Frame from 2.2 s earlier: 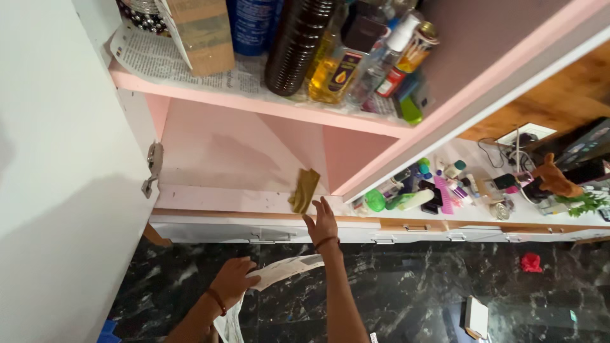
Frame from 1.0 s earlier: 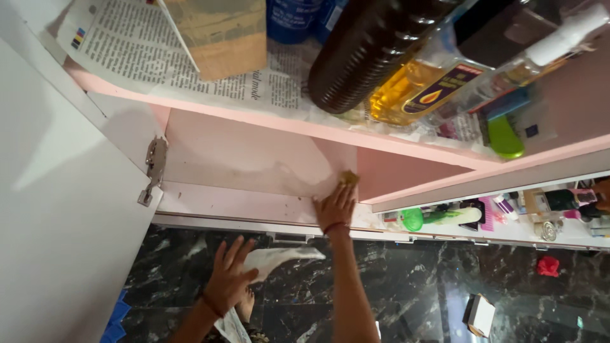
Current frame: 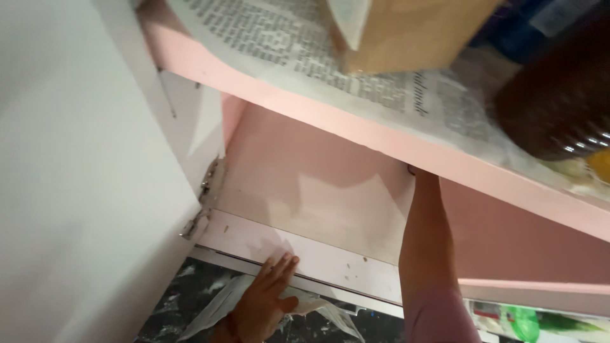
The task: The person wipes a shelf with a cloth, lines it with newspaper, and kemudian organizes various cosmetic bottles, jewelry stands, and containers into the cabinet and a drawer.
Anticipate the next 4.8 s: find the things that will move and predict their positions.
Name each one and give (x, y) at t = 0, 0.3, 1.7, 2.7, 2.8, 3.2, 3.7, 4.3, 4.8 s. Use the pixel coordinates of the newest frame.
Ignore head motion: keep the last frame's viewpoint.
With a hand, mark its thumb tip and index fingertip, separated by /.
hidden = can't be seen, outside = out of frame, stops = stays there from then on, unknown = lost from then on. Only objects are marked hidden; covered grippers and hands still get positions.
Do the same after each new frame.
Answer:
olive-yellow cloth: hidden hidden (364, 216) (348, 242) (378, 256) (410, 271) outside outside outside
Hans India newspaper sheet: (305, 305) (301, 305) outside outside outside outside outside outside outside
left hand: (293, 308)/(290, 305) (295, 311)/(295, 306) outside outside outside outside outside outside outside
right hand: (409, 138)/(430, 138) (357, 118)/(373, 117) (349, 241)/(358, 193) (316, 280)/(341, 249) (343, 288)/(371, 260) (395, 284)/(408, 265) outside outside outside

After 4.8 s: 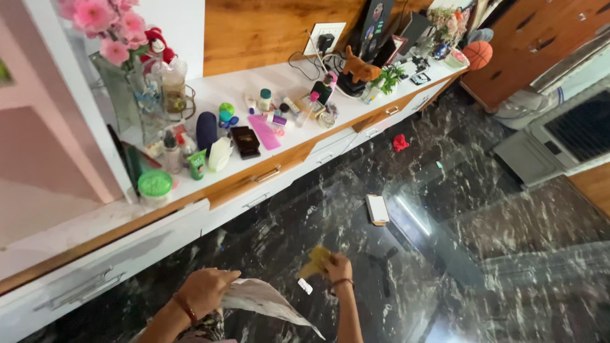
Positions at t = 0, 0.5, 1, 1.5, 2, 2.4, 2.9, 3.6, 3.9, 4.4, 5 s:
olive-yellow cloth: (315, 261) (282, 145) (234, 115) stops
Hans India newspaper sheet: (259, 297) (267, 239) (255, 213) (232, 222) (171, 250) outside outside outside outside outside outside
left hand: (230, 282)/(239, 272) (245, 239)/(252, 231) (235, 222)/(237, 219) (224, 238)/(221, 228) outside outside outside outside outside outside outside
right hand: (322, 256)/(323, 254) (287, 144)/(288, 140) (271, 139)/(272, 143) (244, 214)/(234, 212) (208, 166)/(198, 163) (145, 184)/(138, 177) (18, 166)/outside outside outside outside outside

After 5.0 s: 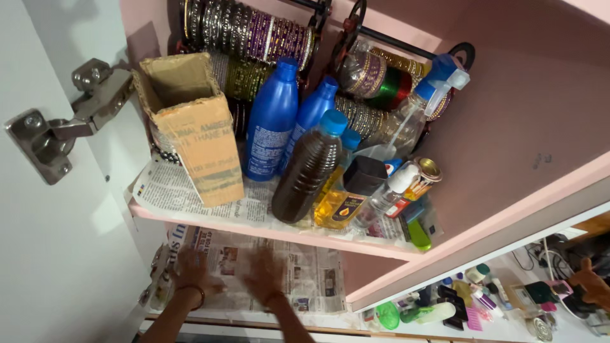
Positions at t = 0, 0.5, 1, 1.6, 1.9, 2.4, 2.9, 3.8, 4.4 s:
Hans India newspaper sheet: (243, 272) (266, 280) (250, 281) (258, 270) (251, 274) (228, 290) stops
small clear spray bottle with white top: (386, 197) (386, 197) (386, 197) (386, 197) (386, 197) (373, 188) (354, 285) (193, 283) (190, 270)
left hand: (225, 289)/(201, 249) (217, 292)/(200, 251) (219, 297)/(195, 252) (213, 273)/(198, 245) (222, 280)/(215, 249) (309, 253)/(309, 243) (325, 308)/(320, 274) (209, 285)/(194, 272) (219, 286)/(191, 270)
right hand: (246, 266)/(251, 265) (222, 268)/(219, 247) (258, 263)/(268, 240) (282, 288)/(295, 263) (324, 277)/(326, 276) (354, 207)/(386, 200) (337, 296)/(371, 285) outside/(341, 320) (320, 335)/(329, 297)

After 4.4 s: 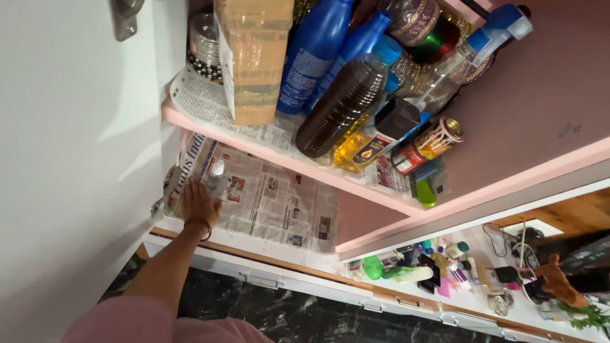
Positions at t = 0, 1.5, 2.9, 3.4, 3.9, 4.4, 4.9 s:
small clear spray bottle with white top: (214, 178) (214, 178) (214, 178) (214, 178) (214, 178) (214, 178) (189, 185)
tall cardboard box: (253, 57) (238, 29) (268, 280) (222, 252) (191, 260) (192, 269) (193, 271)
small dark bottle with white cap and blue label: hidden hidden hidden (285, 270) (248, 212) (231, 191) (230, 197)
left hand: (221, 202)/(198, 181) (227, 211)/(218, 192) (235, 276)/(247, 249) (197, 273)/(197, 238) (181, 286)/(160, 261) (184, 296)/(158, 270) (185, 294)/(157, 269)
right hand: (307, 258)/(322, 231) (188, 85)/(287, 40) (276, 310)/(274, 284) (316, 286)/(318, 267) (268, 213)/(268, 200) (241, 186)/(234, 174) (201, 175)/(196, 166)

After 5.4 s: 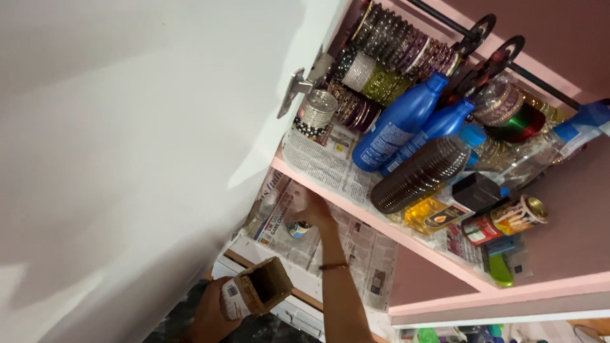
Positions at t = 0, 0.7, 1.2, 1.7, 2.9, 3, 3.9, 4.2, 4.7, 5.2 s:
tall cardboard box: (255, 289) (260, 291) (280, 272) outside outside outside outside stops
small dark bottle with white cap and blue label: (299, 227) (285, 217) (273, 225) stops
yellow oil bottle with black cap: (446, 207) (446, 207) (446, 207) (446, 207) (446, 207) (446, 207) (446, 207) (446, 207) (446, 207) (444, 219)
left hand: (244, 310)/(229, 278) (250, 302)/(234, 269) (271, 311)/(267, 271) outside outside outside outside (320, 287)/(319, 276) (336, 271)/(336, 266) (409, 221)/(391, 164)
right hand: (292, 222)/(301, 179) (275, 227)/(292, 212) (304, 276)/(309, 254) outside outside outside outside outside outside/(353, 341) (408, 232)/(479, 238)

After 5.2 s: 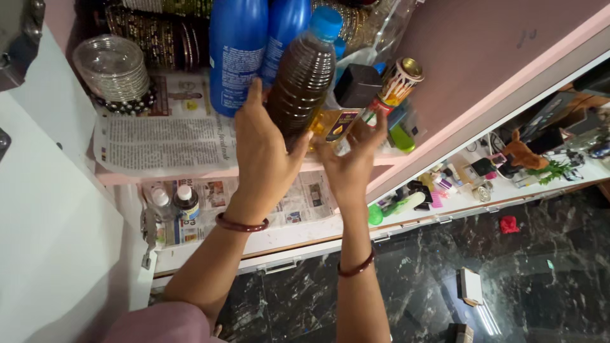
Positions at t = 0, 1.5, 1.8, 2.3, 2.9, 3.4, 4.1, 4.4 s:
ribbed dark brown bottle with blue cap: (301, 84) (289, 191) (292, 191) (296, 190) (296, 190) (307, 175) stops
yellow oil bottle with black cap: (340, 110) (318, 190) (322, 192) (323, 194) (316, 193) (329, 174) stops
stacked red and gold tins: (394, 90) (394, 90) (394, 90) (394, 90) (394, 90) (394, 90) (397, 81) (403, 121)
left hand: (310, 130)/(256, 79) (300, 192)/(291, 180) (304, 180)/(300, 180) (304, 192)/(297, 187) (302, 199)/(293, 180) (334, 207)/(323, 191) (330, 163)/(316, 149) (344, 182)/(332, 151)
right hand: (318, 137)/(379, 108) (302, 193)/(331, 184) (304, 193)/(327, 195) (306, 197)/(327, 187) (306, 197)/(326, 186) (389, 137)/(429, 133) (376, 93)/(460, 65) (384, 133)/(481, 102)

